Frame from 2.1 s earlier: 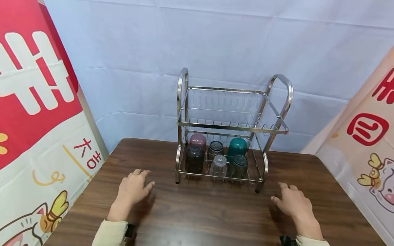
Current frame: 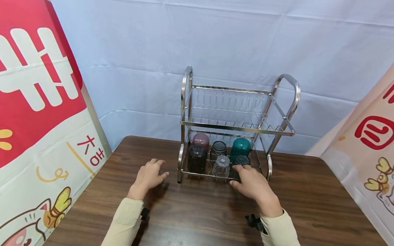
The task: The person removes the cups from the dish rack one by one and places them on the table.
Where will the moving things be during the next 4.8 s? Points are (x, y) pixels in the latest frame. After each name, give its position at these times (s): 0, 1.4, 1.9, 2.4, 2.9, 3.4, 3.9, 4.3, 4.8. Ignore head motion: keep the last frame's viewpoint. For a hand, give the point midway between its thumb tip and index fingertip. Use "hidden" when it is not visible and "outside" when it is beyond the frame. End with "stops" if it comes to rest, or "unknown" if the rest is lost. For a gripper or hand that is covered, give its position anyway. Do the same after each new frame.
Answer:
dark smoky tumbler: (197, 159) (197, 159) (197, 159) (197, 159) (195, 159) (195, 156) (194, 161) (194, 162) (188, 164)
left hand: (172, 167) (175, 171) (178, 173) (179, 176) (176, 173) (175, 172) (175, 168) (176, 168) (178, 169)
right hand: (236, 174) (208, 160) (203, 154) (196, 154) (197, 152) (198, 151) (202, 153) stops

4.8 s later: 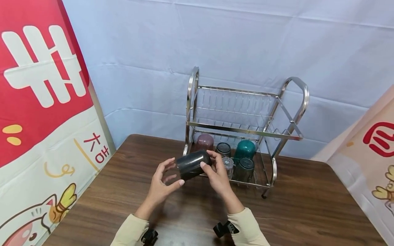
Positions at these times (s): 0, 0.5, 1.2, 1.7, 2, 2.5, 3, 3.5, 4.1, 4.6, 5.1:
dark smoky tumbler: (193, 165) (189, 166) (182, 167) (177, 170) (170, 172) (166, 174) (166, 169) (166, 163) (171, 158) (172, 154) (174, 153)
left hand: (183, 169) (183, 168) (177, 168) (175, 169) (169, 168) (169, 169) (172, 164) (173, 157) (179, 151) (181, 147) (181, 147)
right hand: (209, 157) (205, 159) (203, 163) (202, 166) (204, 168) (206, 165) (205, 157) (205, 151) (204, 146) (204, 141) (203, 141)

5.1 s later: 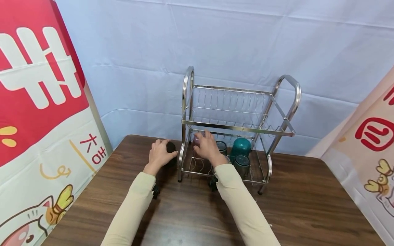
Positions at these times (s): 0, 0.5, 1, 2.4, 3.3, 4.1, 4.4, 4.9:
pink translucent tumbler: (198, 143) (198, 142) (197, 141) (198, 145) (198, 151) (199, 153) (198, 155) (194, 160)
left hand: (178, 146) (180, 144) (180, 143) (177, 153) (172, 162) (176, 167) stops
right hand: (199, 139) (199, 140) (198, 138) (198, 147) (198, 152) (199, 153) (200, 153) (203, 155)

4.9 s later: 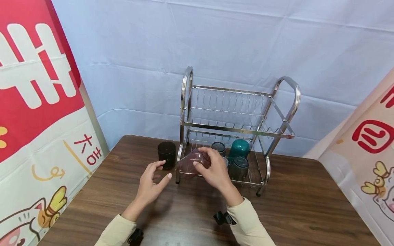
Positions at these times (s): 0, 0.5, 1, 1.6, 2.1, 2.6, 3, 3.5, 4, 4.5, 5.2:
pink translucent tumbler: (193, 163) (189, 167) (185, 168) (184, 169) (183, 169) (180, 171) (174, 171) (166, 171) (163, 171) (162, 169) (160, 166)
left hand: (173, 168) (175, 172) (177, 173) (178, 173) (176, 174) (173, 173) (167, 171) (162, 168) (163, 165) (167, 161) (168, 159)
right hand: (201, 156) (203, 158) (202, 158) (200, 160) (199, 161) (201, 161) (204, 162) (208, 162) (211, 161) (214, 160) (215, 158)

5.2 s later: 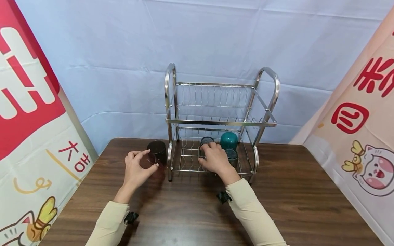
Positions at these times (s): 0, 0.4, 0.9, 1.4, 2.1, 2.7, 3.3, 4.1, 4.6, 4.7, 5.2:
small clear glass: (211, 160) (211, 160) (211, 160) (211, 160) (208, 162) (207, 160) (205, 159) (203, 161) (202, 163) (202, 163) (198, 165)
left hand: (158, 158) (158, 157) (160, 157) (161, 157) (162, 158) (162, 158) (160, 158) (168, 163) (172, 167) (174, 167) (179, 168)

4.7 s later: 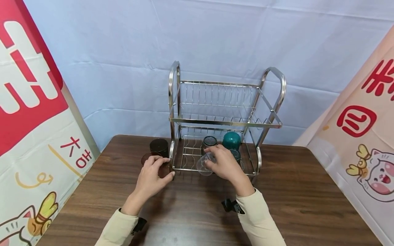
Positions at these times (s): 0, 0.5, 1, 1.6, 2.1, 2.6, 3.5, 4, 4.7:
small clear glass: (206, 164) (203, 166) (198, 168) (192, 167) (189, 168) (187, 170) (171, 179) (162, 180) (147, 182)
left hand: (176, 167) (181, 167) (186, 170) (190, 168) (189, 168) (187, 170) (177, 175) (170, 177) (157, 178)
right hand: (210, 156) (208, 159) (205, 160) (204, 159) (202, 162) (199, 164) (203, 164) (206, 159) (209, 153)

